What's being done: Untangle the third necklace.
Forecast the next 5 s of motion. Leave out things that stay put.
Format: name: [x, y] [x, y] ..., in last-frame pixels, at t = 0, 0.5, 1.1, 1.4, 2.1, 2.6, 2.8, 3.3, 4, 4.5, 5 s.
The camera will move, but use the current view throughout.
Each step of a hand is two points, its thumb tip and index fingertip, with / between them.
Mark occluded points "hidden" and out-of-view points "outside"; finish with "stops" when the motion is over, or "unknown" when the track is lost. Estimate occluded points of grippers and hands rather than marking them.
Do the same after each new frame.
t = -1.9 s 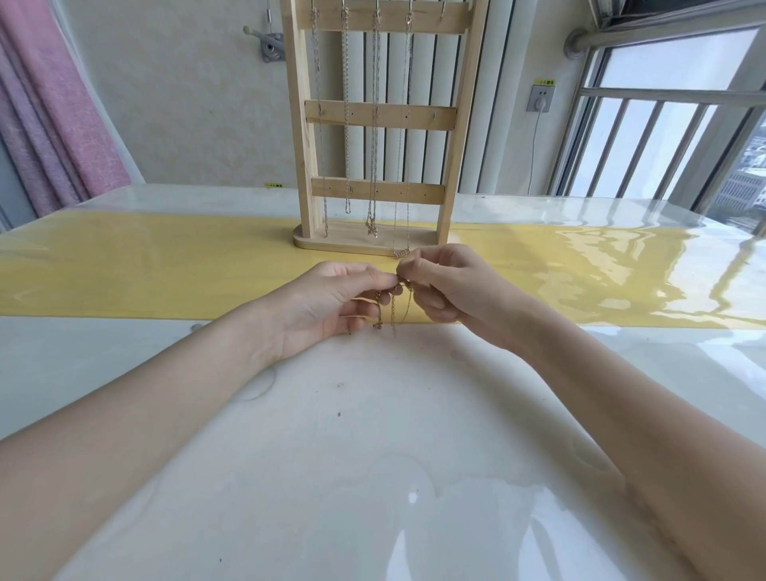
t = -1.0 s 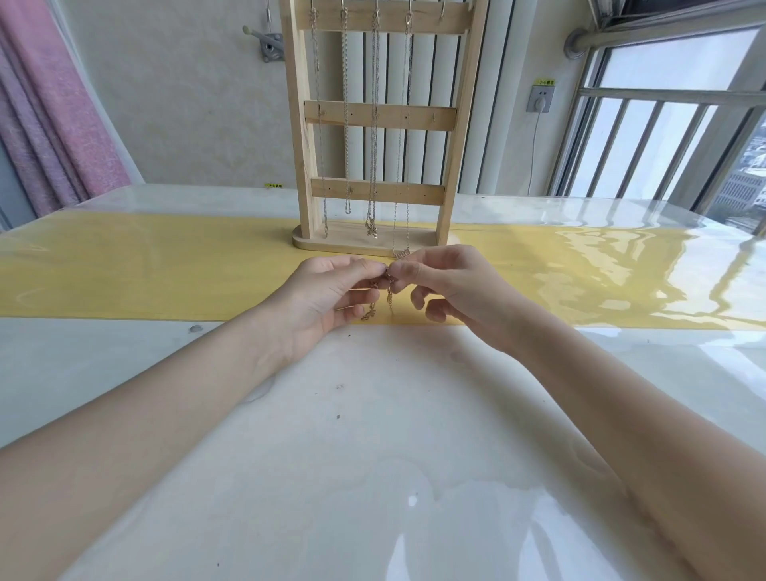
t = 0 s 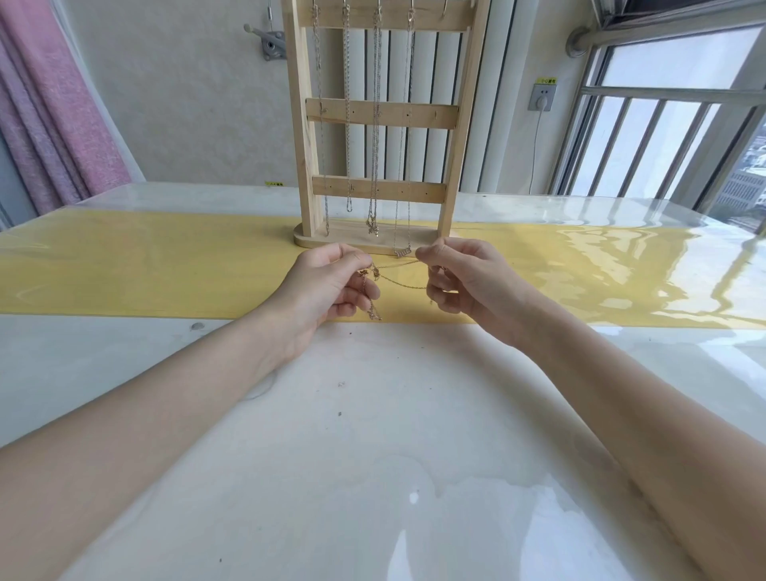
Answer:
thin gold chain necklace: [381, 281] [384, 282] [392, 300] [388, 303] [396, 306] [397, 304] [400, 303] [400, 303] [394, 304] [394, 302] [382, 297]
left hand: [369, 257]/[369, 265] [372, 261]/[372, 267] [394, 266]/[391, 270] [391, 269]/[388, 271] [395, 286]/[395, 289] [390, 283]/[392, 289] [396, 285]/[400, 290] [391, 267]/[386, 266] [387, 269]/[395, 280] [389, 272]/[390, 273] [376, 266]/[378, 269]
right hand: [414, 255]/[440, 264] [421, 261]/[433, 273] [394, 274]/[387, 283] [391, 282]/[387, 293] [400, 283]/[400, 295] [396, 282]/[406, 290] [400, 275]/[415, 283] [399, 274]/[403, 286] [394, 269]/[393, 281] [395, 270]/[405, 286] [388, 261]/[395, 276]

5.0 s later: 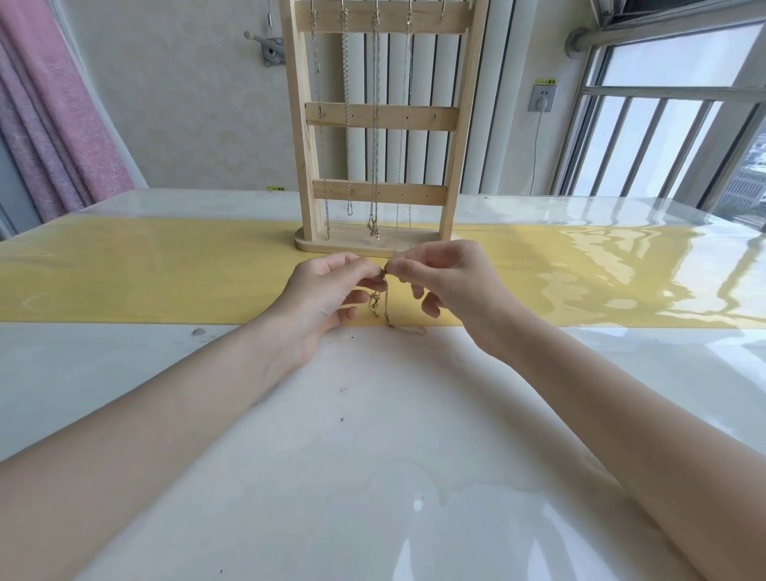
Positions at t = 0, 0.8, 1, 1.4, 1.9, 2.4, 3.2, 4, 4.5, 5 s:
thin gold chain necklace: [383, 301] [388, 307] [393, 306] [413, 304] [399, 306] stops
left hand: [377, 269]/[379, 273] [385, 277]/[387, 279] [391, 272]/[396, 278] [374, 265]/[372, 275] [404, 274]/[398, 274] [398, 274]/[401, 280] [395, 282]/[391, 282] [386, 272]/[389, 272] [408, 275]/[396, 255] [399, 278]/[380, 258]
right hand: [389, 264]/[396, 279] [390, 283]/[399, 290] [401, 277]/[410, 289] [414, 263]/[425, 264] [397, 272]/[402, 277] [400, 279]/[416, 272] [400, 284]/[419, 252] [409, 272]/[401, 276] [402, 270]/[403, 270] [400, 290]/[402, 264]

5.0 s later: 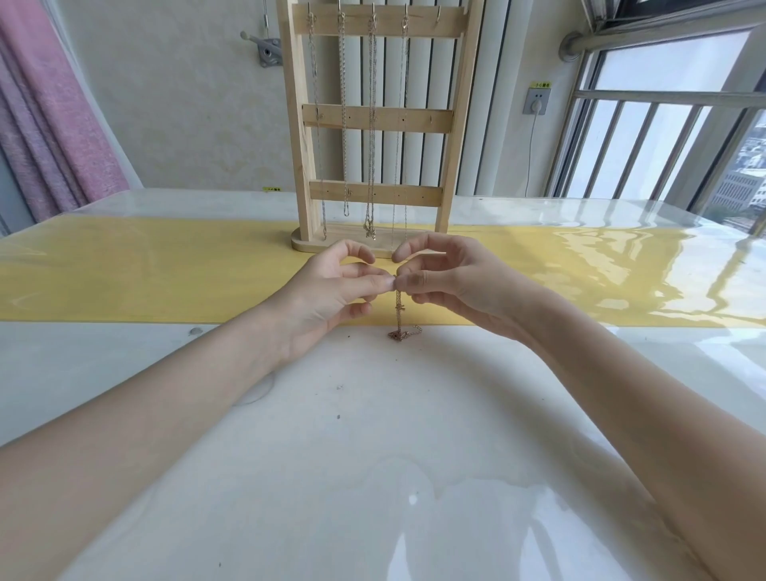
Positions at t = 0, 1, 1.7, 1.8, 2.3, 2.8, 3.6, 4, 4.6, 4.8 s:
left hand: [395, 278]/[376, 258] [392, 285]/[392, 282] [387, 294]/[389, 298] [386, 286]/[387, 284] [397, 288]/[389, 273] [386, 278]/[388, 285] [379, 274]/[383, 283] [390, 275]/[395, 286] [406, 310]/[386, 307] [395, 290]/[390, 289]
right hand: [396, 289]/[398, 263] [392, 287]/[395, 259] [391, 304]/[396, 280] [389, 296]/[397, 273] [400, 293]/[407, 268] [398, 278]/[415, 253] [402, 262]/[408, 262] [395, 282]/[404, 291] [395, 322]/[402, 318] [398, 286]/[402, 278]

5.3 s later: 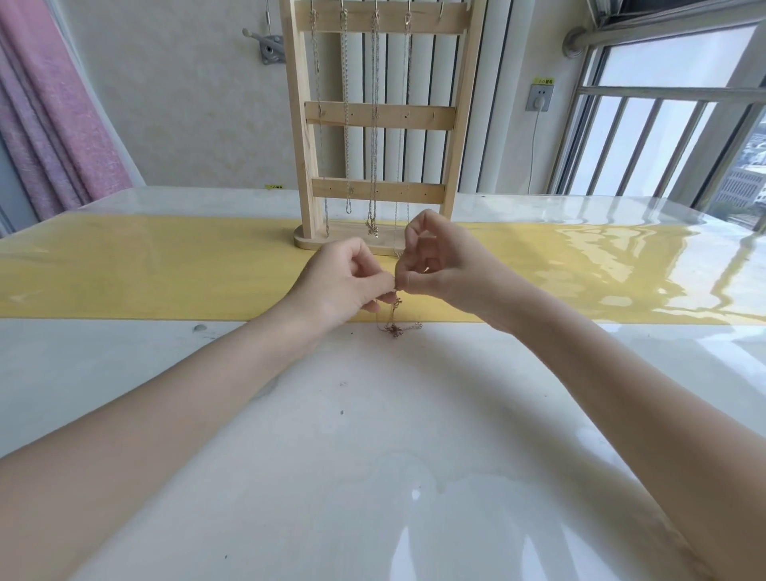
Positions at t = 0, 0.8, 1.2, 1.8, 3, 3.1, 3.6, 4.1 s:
thin gold chain necklace: [394, 311] [384, 292] [381, 306] [403, 301] [400, 303] [390, 302] [393, 313] [394, 310]
left hand: [388, 281]/[377, 276] [385, 258]/[390, 261] [386, 263]/[387, 264] [399, 286]/[401, 287] [389, 270]/[386, 254] [389, 271]/[386, 255] [392, 285]/[385, 274] [395, 289]/[397, 286]
right hand: [400, 280]/[413, 251] [388, 268]/[393, 260] [380, 283]/[388, 290] [404, 268]/[416, 269] [398, 276]/[397, 278] [395, 274]/[393, 283] [391, 290]/[401, 310] [393, 277]/[397, 290]

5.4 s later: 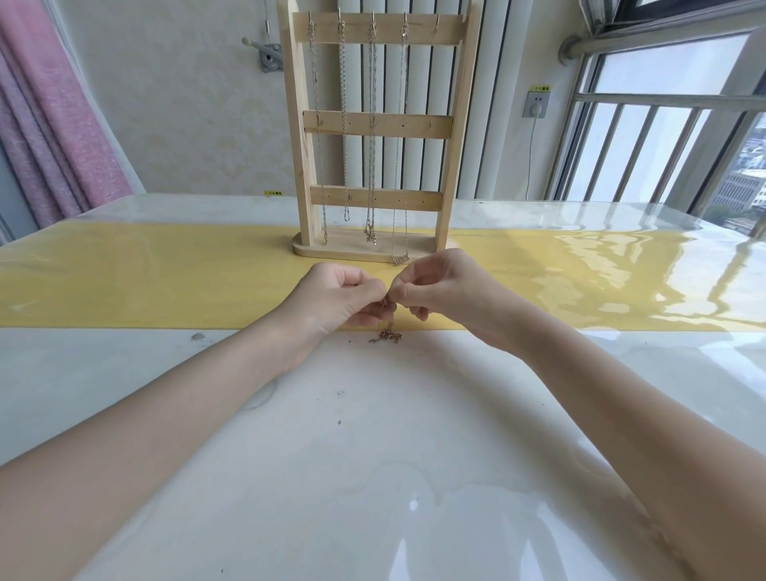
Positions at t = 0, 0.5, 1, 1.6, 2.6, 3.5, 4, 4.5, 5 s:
thin gold chain necklace: [389, 323] [391, 329] [379, 317] [384, 318] [393, 315] [394, 319] [397, 310] [393, 314] [388, 314]
left hand: [382, 290]/[390, 302] [398, 301]/[401, 309] [380, 281]/[381, 284] [386, 284]/[388, 286] [398, 287]/[401, 274] [379, 284]/[378, 279] [400, 298]/[397, 276] [395, 305]/[395, 282] [382, 303]/[392, 284]
right hand: [392, 297]/[393, 307] [399, 295]/[401, 302] [390, 286]/[393, 293] [385, 293]/[387, 300] [397, 290]/[414, 289] [392, 298]/[412, 297] [396, 278]/[407, 273] [393, 273]/[391, 260] [400, 277]/[407, 263]

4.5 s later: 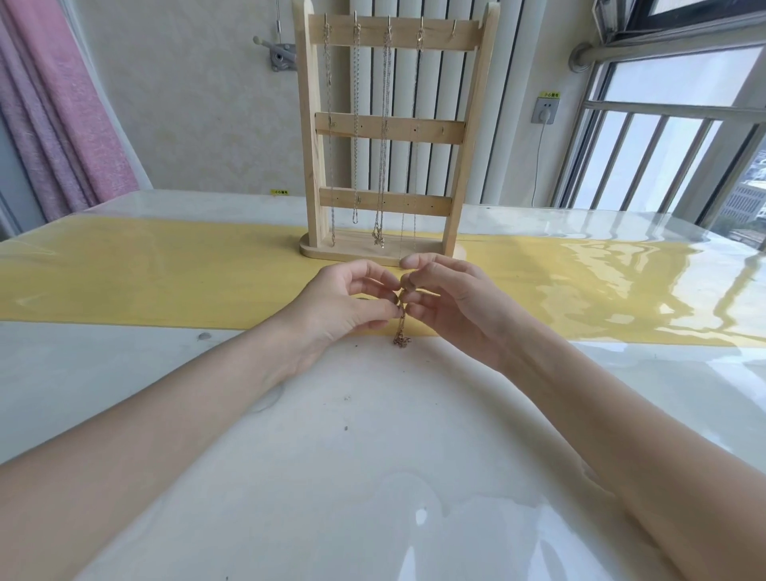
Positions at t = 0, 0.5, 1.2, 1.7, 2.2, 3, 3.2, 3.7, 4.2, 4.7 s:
thin gold chain necklace: [401, 320] [396, 319] [397, 324] [393, 308] [401, 305] [382, 311] [377, 306] [375, 306] [383, 314] [389, 318]
left hand: [403, 311]/[404, 288] [390, 308]/[400, 290] [405, 313]/[409, 300] [391, 286]/[398, 281] [391, 285]/[391, 282] [379, 273]/[371, 271] [380, 268]/[371, 267] [371, 272]/[368, 268] [377, 272]/[378, 271] [382, 282]/[382, 275]
right hand: [402, 279]/[401, 266] [408, 282]/[416, 269] [407, 272]/[415, 263] [392, 276]/[380, 293] [398, 289]/[406, 275] [390, 289]/[394, 299] [374, 307]/[381, 316] [384, 321]/[406, 310] [383, 289]/[384, 301] [388, 290]/[391, 298]

